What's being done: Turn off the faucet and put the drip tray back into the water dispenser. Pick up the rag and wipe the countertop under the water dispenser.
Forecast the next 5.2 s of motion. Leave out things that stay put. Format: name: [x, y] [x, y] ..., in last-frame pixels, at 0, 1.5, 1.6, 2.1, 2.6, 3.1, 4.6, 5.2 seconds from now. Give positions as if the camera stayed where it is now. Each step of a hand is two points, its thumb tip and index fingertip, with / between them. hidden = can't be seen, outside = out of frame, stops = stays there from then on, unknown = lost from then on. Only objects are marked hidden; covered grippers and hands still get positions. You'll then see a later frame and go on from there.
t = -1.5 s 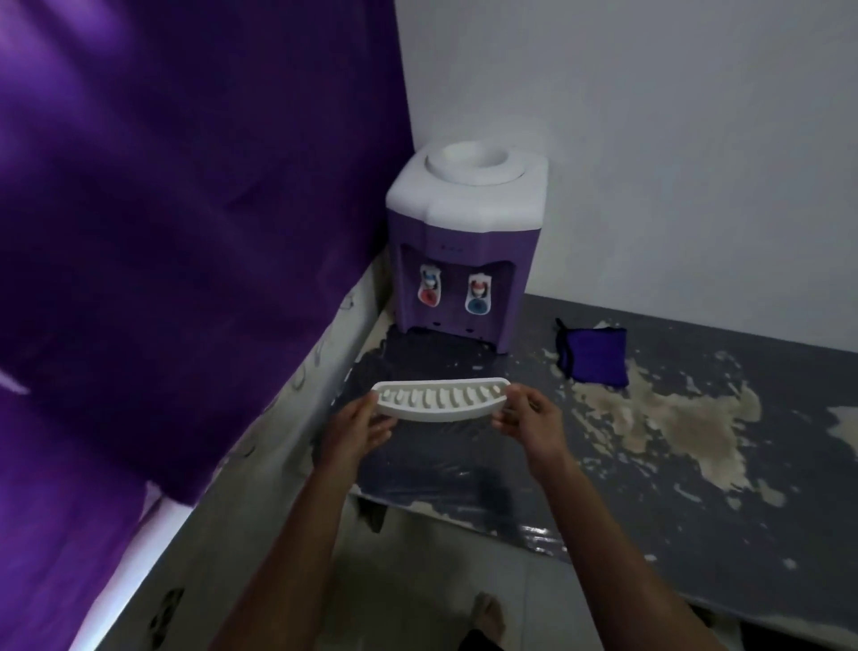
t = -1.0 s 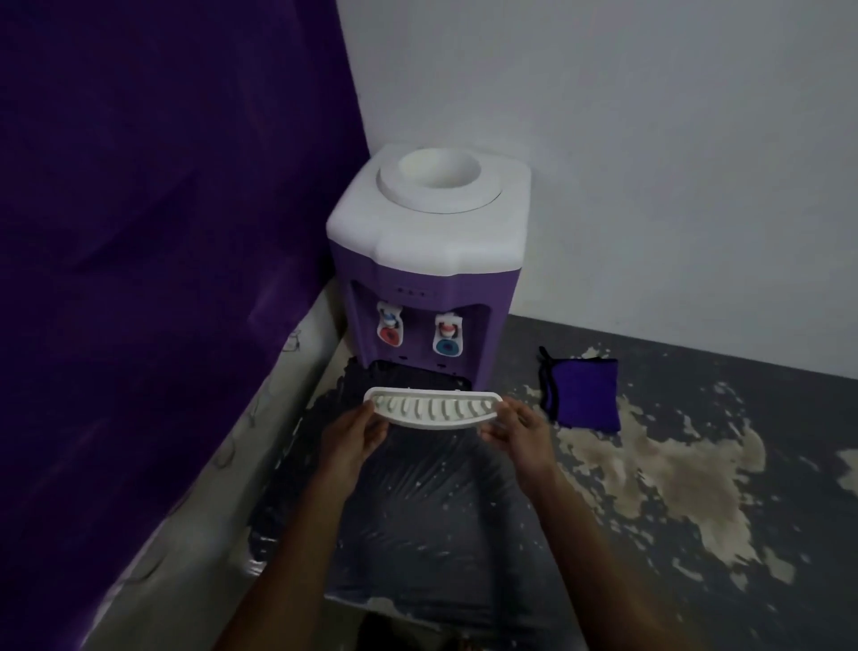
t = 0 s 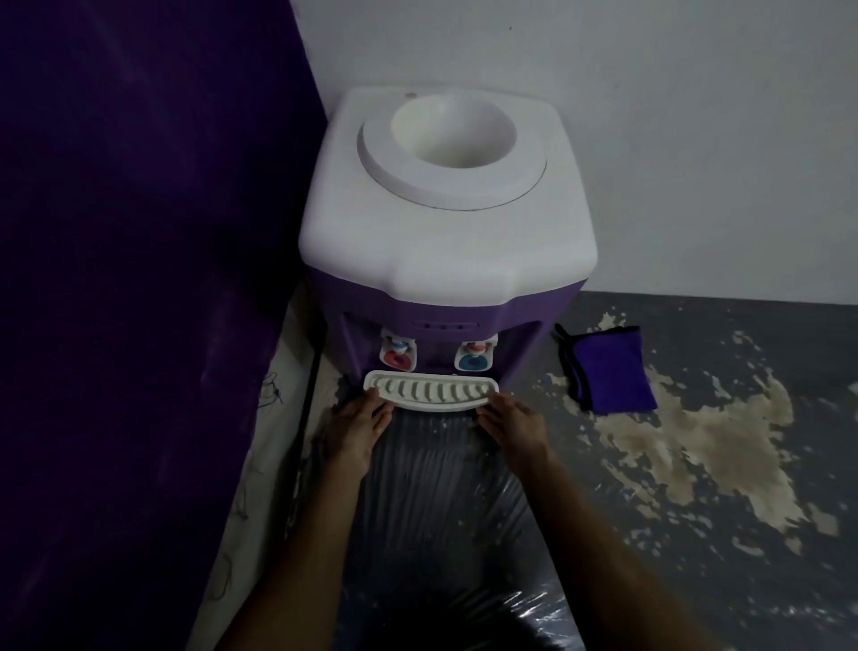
purple rag with black trim: [610, 370] [610, 370] [610, 370] [610, 370] [610, 370] [610, 370] [611, 375] [596, 392]
left hand: [378, 391]/[384, 392] [380, 383]/[382, 384] [380, 383]/[383, 384] [410, 399]/[411, 404] [483, 428]/[477, 423] [543, 428]/[535, 401] [594, 352]/[581, 360] [562, 364]/[535, 368]
right hand: [489, 397]/[485, 398] [487, 383]/[508, 392] [488, 383]/[507, 391] [489, 387]/[504, 396] [515, 393]/[515, 392] [568, 407]/[579, 392] [631, 344]/[636, 354] [621, 350]/[603, 354]

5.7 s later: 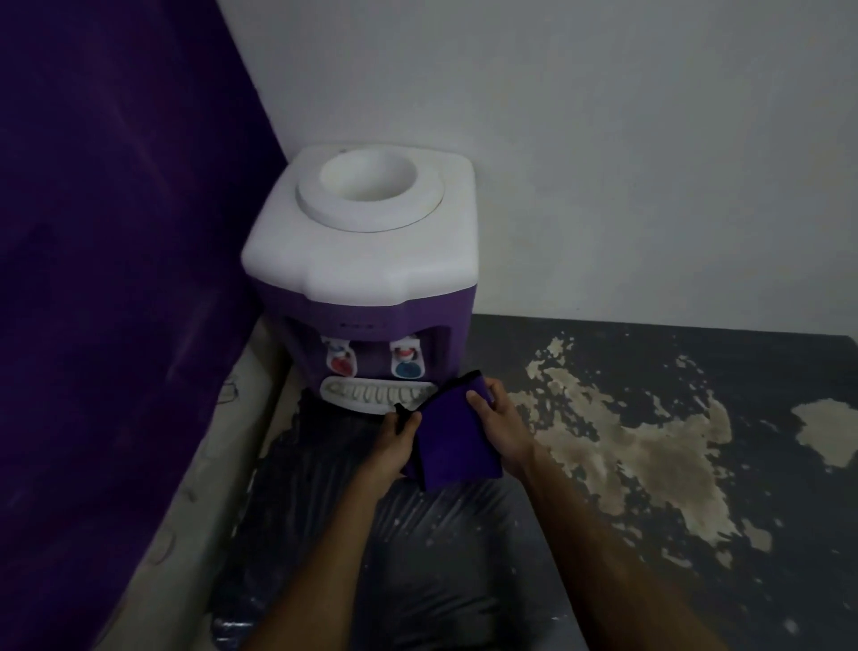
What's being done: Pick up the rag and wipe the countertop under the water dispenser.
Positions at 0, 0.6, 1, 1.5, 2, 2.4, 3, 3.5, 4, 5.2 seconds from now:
purple rag with black trim: [452, 436] [384, 447] [384, 466] [382, 469] [380, 470] [383, 428] [380, 419] [378, 409] [377, 399] [388, 400]
left hand: [417, 408]/[407, 408] [362, 422]/[363, 417] [348, 437]/[357, 430] [347, 442]/[346, 435] [364, 436]/[360, 440] [358, 412]/[357, 408] [346, 392]/[360, 408] [335, 389]/[355, 407] [336, 388]/[361, 406] [346, 391]/[368, 397]
right hand: [468, 391]/[468, 389] [404, 422]/[421, 392] [395, 440]/[414, 412] [391, 444]/[409, 426] [404, 447]/[405, 426] [402, 417]/[406, 396] [382, 419]/[410, 389] [375, 415]/[404, 388] [385, 425]/[392, 382] [394, 425]/[409, 381]

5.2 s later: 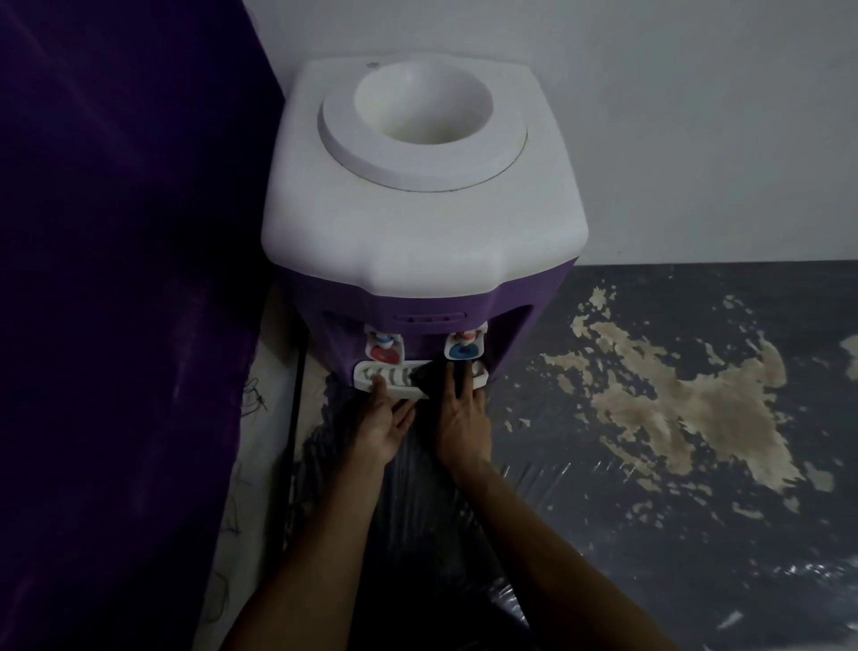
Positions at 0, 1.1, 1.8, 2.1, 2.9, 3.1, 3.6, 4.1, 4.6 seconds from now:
purple rag with black trim: [432, 381] [408, 381] [400, 382] [407, 384] [419, 403] [421, 406] [424, 395] [409, 420] [396, 417]
left hand: [383, 376]/[404, 377] [365, 371]/[400, 385] [362, 368]/[404, 378] [397, 371]/[413, 377] [388, 368]/[398, 376] [413, 371]/[399, 389] [439, 408]/[432, 374] [402, 421]/[401, 379] [374, 413]/[370, 373]
right hand: [443, 409]/[455, 358] [420, 414]/[419, 367] [398, 413]/[401, 365] [394, 414]/[402, 364] [453, 378]/[446, 395] [453, 377]/[445, 395] [454, 377]/[447, 395] [450, 375]/[442, 386] [450, 375]/[445, 384]

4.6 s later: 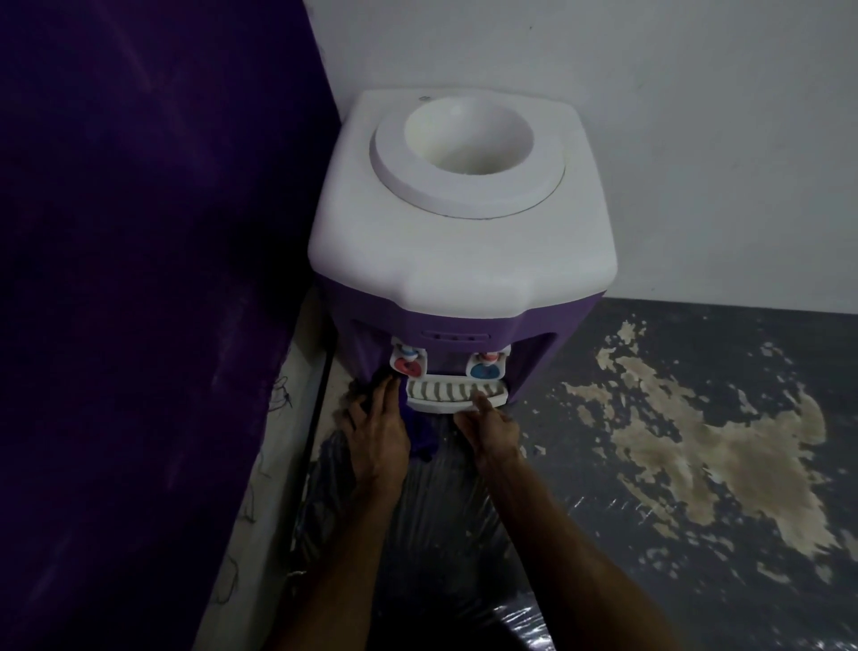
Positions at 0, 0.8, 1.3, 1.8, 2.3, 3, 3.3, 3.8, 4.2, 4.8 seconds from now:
purple rag with black trim: [413, 430] [419, 444] [419, 444] [419, 444] [395, 436] [432, 425] [445, 426] [432, 427] [482, 428] [473, 424]
left hand: [392, 422]/[392, 383] [385, 399]/[391, 405] [392, 391]/[400, 402] [387, 392]/[386, 403] [391, 396]/[391, 398] [404, 391]/[395, 399] [402, 390]/[399, 400] [404, 391]/[398, 399] [405, 394]/[404, 396] [406, 392]/[405, 394]
right hand: [470, 394]/[464, 402] [469, 395]/[466, 404] [471, 397]/[464, 406] [475, 394]/[471, 417] [392, 447]/[409, 402] [432, 435]/[448, 405] [432, 420]/[465, 411] [431, 456]/[428, 408] [475, 454]/[485, 407] [481, 429]/[489, 404]

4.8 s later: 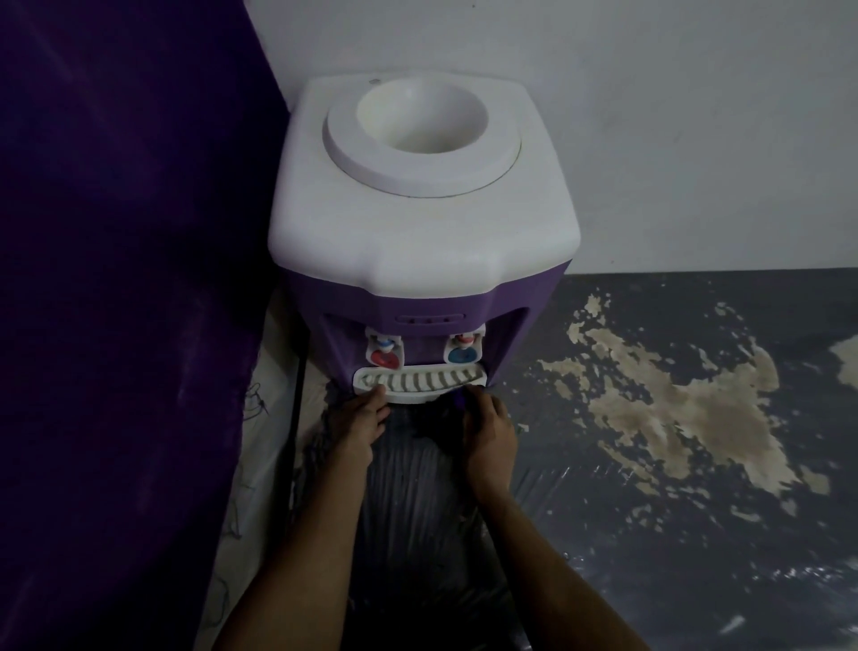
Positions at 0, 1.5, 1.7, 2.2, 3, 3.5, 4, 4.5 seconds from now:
purple rag with black trim: [456, 411] [418, 422] [418, 421] [415, 423] [363, 416] [400, 423] [425, 425] [416, 429]
left hand: [385, 386]/[384, 389] [410, 398]/[400, 400] [427, 406]/[386, 400] [414, 407]/[391, 402] [365, 403]/[336, 399] [411, 439]/[389, 404] [414, 417]/[409, 399] [383, 396]/[388, 400]
right hand: [464, 414]/[469, 389] [437, 397]/[433, 405] [456, 390]/[449, 408] [453, 381]/[446, 400] [448, 382]/[445, 398] [450, 384]/[446, 400] [450, 387]/[448, 408] [401, 454]/[404, 418]

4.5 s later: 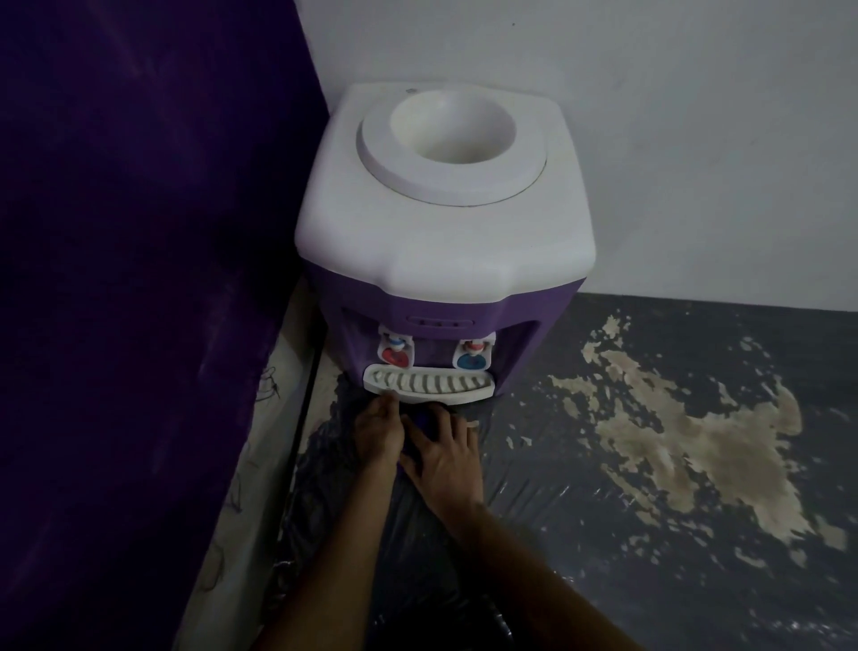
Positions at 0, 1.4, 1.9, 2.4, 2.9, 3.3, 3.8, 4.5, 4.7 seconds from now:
purple rag with black trim: [420, 430] [503, 412] [550, 409] [552, 413] [593, 399] [600, 413] [630, 409] [637, 387] [636, 320]
left hand: [390, 393]/[396, 398] [433, 407]/[400, 394] [436, 415]/[406, 402] [525, 422]/[522, 421] [578, 392]/[583, 396] [579, 422]/[563, 410] [623, 402]/[618, 420] [618, 349]/[586, 335] [613, 308]/[586, 290]
right hand: [402, 451]/[409, 417] [487, 450]/[498, 410] [547, 442]/[558, 401] [564, 420]/[574, 405] [600, 389]/[605, 369] [614, 426]/[627, 402] [652, 383]/[636, 380] [669, 342]/[668, 337] [678, 313]/[680, 296]

